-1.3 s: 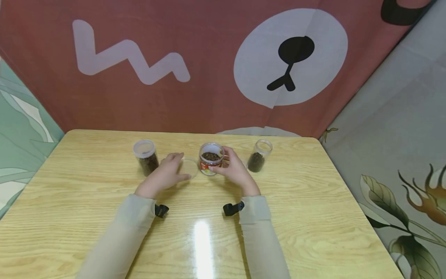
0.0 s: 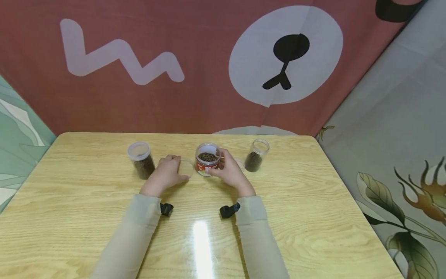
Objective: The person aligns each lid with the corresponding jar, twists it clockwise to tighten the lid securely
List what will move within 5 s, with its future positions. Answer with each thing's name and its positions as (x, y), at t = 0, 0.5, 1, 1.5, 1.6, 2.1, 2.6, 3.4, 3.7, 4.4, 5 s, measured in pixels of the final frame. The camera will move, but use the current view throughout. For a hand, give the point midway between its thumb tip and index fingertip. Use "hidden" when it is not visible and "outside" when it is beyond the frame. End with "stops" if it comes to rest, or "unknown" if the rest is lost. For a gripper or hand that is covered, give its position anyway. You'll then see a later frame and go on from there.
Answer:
clear plastic jar with red label: (207, 162) (207, 161) (207, 163) (206, 164) (207, 164) (204, 166) (204, 167) (203, 169) (203, 170) stops
large clear round lid: (183, 169) (182, 165) (181, 158) (180, 151) (180, 150) (180, 148) (180, 147) (187, 145) (191, 148) (195, 151) (199, 156)
left hand: (186, 167) (184, 162) (183, 156) (186, 146) (186, 146) (183, 144) (180, 145) (186, 153) (189, 155) (192, 159) (195, 164)
right hand: (212, 159) (213, 159) (212, 160) (211, 162) (211, 162) (209, 165) (209, 165) (208, 167) (208, 168) (208, 169) (207, 171)

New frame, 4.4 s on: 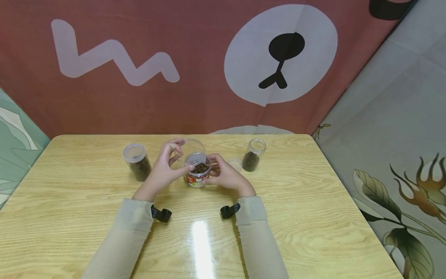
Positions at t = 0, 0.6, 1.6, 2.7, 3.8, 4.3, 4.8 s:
large clear round lid: (192, 152) (195, 157) (196, 159) (197, 161) stops
left hand: (188, 160) (192, 165) (192, 166) (194, 168) (198, 161) stops

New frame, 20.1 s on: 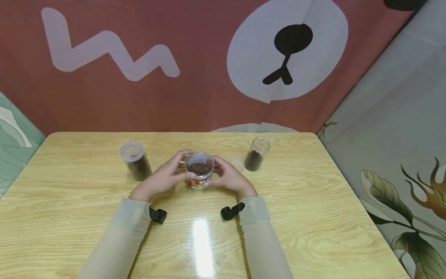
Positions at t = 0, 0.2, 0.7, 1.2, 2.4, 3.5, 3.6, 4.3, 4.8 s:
clear plastic jar with red label: (199, 174) (200, 174) (200, 174) (199, 173) (193, 165) stops
large clear round lid: (199, 164) (200, 164) (200, 164) (199, 163) (193, 155) stops
left hand: (197, 163) (196, 163) (196, 163) (196, 164) (187, 155) (183, 152) (182, 153) (183, 150) (186, 149)
right hand: (204, 173) (204, 172) (204, 173) (203, 172) (199, 165) (196, 164) (196, 164) (200, 161) (208, 154)

